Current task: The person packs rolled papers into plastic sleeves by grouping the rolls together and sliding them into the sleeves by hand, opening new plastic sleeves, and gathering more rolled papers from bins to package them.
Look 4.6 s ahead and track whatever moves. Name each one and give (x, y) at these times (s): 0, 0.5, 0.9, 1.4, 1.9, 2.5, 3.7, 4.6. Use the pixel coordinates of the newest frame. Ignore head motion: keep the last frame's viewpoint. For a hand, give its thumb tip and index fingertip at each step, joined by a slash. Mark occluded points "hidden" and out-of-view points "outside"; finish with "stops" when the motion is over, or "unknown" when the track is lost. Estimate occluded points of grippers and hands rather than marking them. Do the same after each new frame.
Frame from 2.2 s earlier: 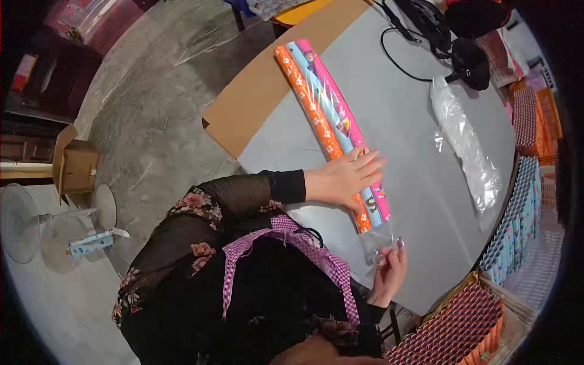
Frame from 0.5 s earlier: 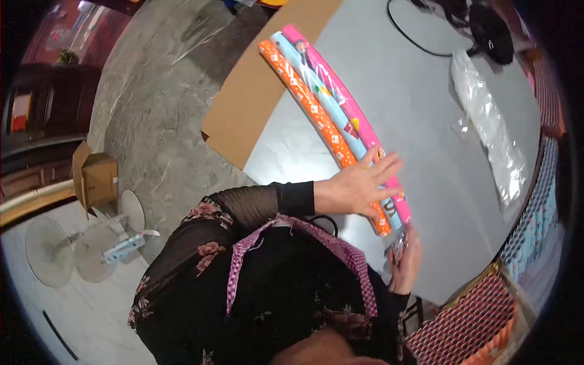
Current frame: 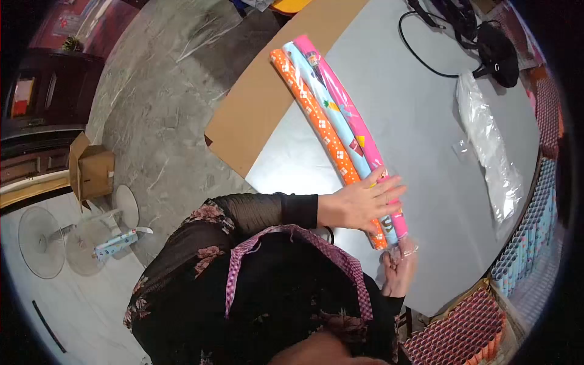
sleeved bundle of three paper rolls: (345, 130) (347, 146) (353, 155) (345, 136) (346, 134) (348, 135) stops
right hand: (406, 234)/(402, 236) (404, 241)/(401, 237) (404, 235)/(400, 236) (408, 232)/(407, 241) (406, 237)/(402, 237) (401, 236)/(398, 241) (383, 247)/(380, 248) (386, 240)/(382, 232)

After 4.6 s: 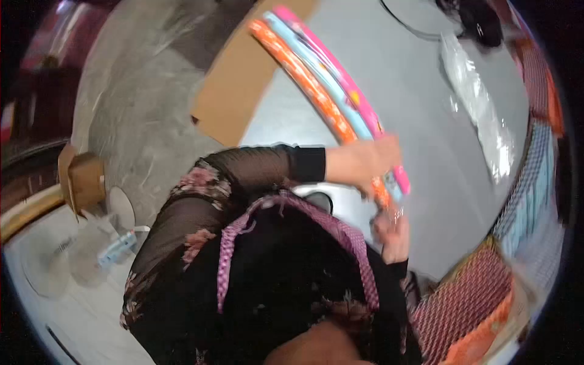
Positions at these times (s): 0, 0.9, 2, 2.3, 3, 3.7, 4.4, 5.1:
sleeved bundle of three paper rolls: (338, 94) (339, 96) (338, 94) (346, 104) (351, 110) (345, 100) (356, 119) (363, 128)
left hand: (369, 195)/(392, 164) (366, 191)/(397, 154) (369, 190)/(398, 152) (373, 188)/(401, 151) (373, 195)/(403, 155) (374, 195)/(405, 155) (323, 55)/(333, 31) (306, 40)/(305, 13)
right hand: (387, 202)/(381, 194) (398, 192)/(397, 192) (412, 181)/(412, 189) (411, 189)/(405, 190) (395, 196)/(394, 202) (386, 205)/(420, 183) (401, 203)/(416, 185) (403, 212)/(416, 197)

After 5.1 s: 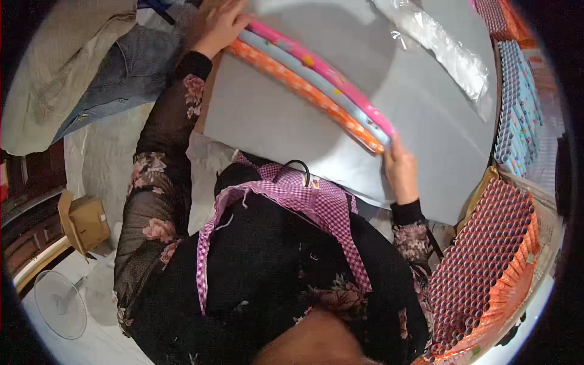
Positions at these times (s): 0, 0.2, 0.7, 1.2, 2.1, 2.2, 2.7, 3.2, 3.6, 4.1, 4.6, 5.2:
sleeved bundle of three paper rolls: (312, 78) (328, 95) (337, 97) (327, 103) (326, 104) (326, 103) (326, 91) (307, 73) (290, 72) (259, 63) (253, 60) (254, 56)
left hand: (245, 24)/(240, 4) (232, 21)/(230, 15) (250, 23)/(253, 22) (253, 19)/(264, 31) (264, 14)/(248, 29) (262, 14)/(247, 29) outside/(255, 16) (229, 35)/(235, 21) (206, 69)/(204, 57) (240, 95)/(232, 54) (242, 95)/(228, 59) (242, 99)/(221, 64)
right hand: (384, 149)/(391, 129) (409, 171)/(418, 149) (426, 186)/(437, 162) (416, 199)/(413, 197) (405, 204)/(397, 200) (405, 200)/(397, 199) (401, 191)/(395, 198) (404, 156)/(404, 154) (406, 103)/(398, 95) (373, 60)/(374, 58) (383, 46)/(381, 19) (280, 66)/(272, 37)

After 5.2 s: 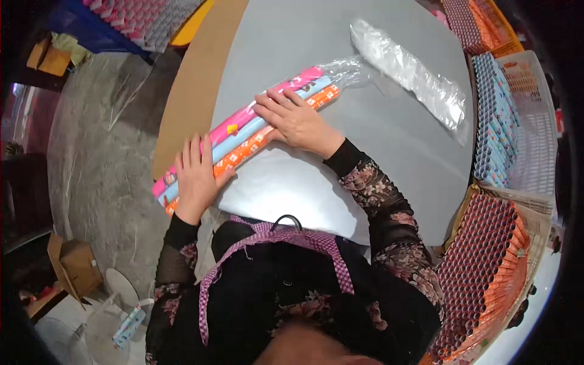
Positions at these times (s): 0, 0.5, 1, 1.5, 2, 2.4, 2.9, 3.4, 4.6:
sleeved bundle of three paper rolls: (243, 135) (241, 104) (266, 19) (273, 3) stops
left hand: (232, 172)/(206, 137) (238, 146)/(203, 122) (271, 34)/(237, 22) outside unknown
right hand: (268, 139)/(258, 106) (325, 47)/(330, 19) unknown

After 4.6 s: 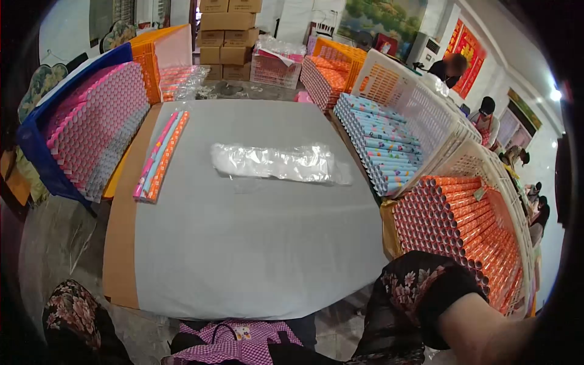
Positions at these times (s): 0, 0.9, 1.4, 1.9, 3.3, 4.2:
clear plastic sleeve: hidden hidden hidden hidden (231, 206) (205, 226)
clear plastic sleeve: hidden hidden hidden hidden (311, 194) (293, 201)

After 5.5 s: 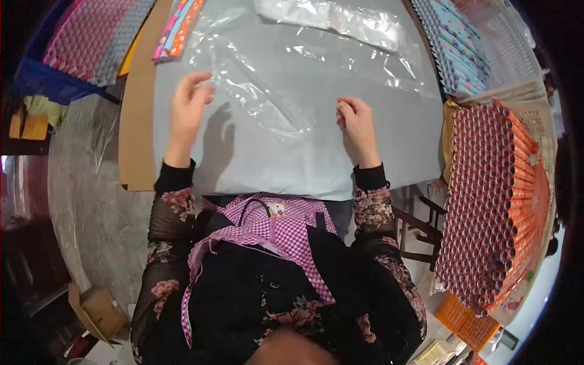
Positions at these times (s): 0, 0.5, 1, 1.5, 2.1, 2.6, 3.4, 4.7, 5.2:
clear plastic sleeve: (251, 87) (250, 74) (286, 80) (345, 122) (212, 15) (244, 88) (220, 110) (227, 116) (234, 92)
left hand: (206, 85)/(209, 79) (282, 138)/(285, 133) (293, 132)/(296, 115) (270, 90)/(272, 85) (81, 32)/(76, 25) (172, 97)/(172, 79) (294, 112)/(288, 112) (278, 106)/(279, 90) (272, 95)/(274, 77)
right hand: (340, 104)/(336, 102) (314, 146)/(311, 124) (334, 136)/(344, 133) (415, 190)/(437, 189) (360, 72)/(363, 73) (321, 103)/(326, 101) (298, 117)/(297, 105) (330, 90)/(330, 96) (335, 84)/(333, 92)

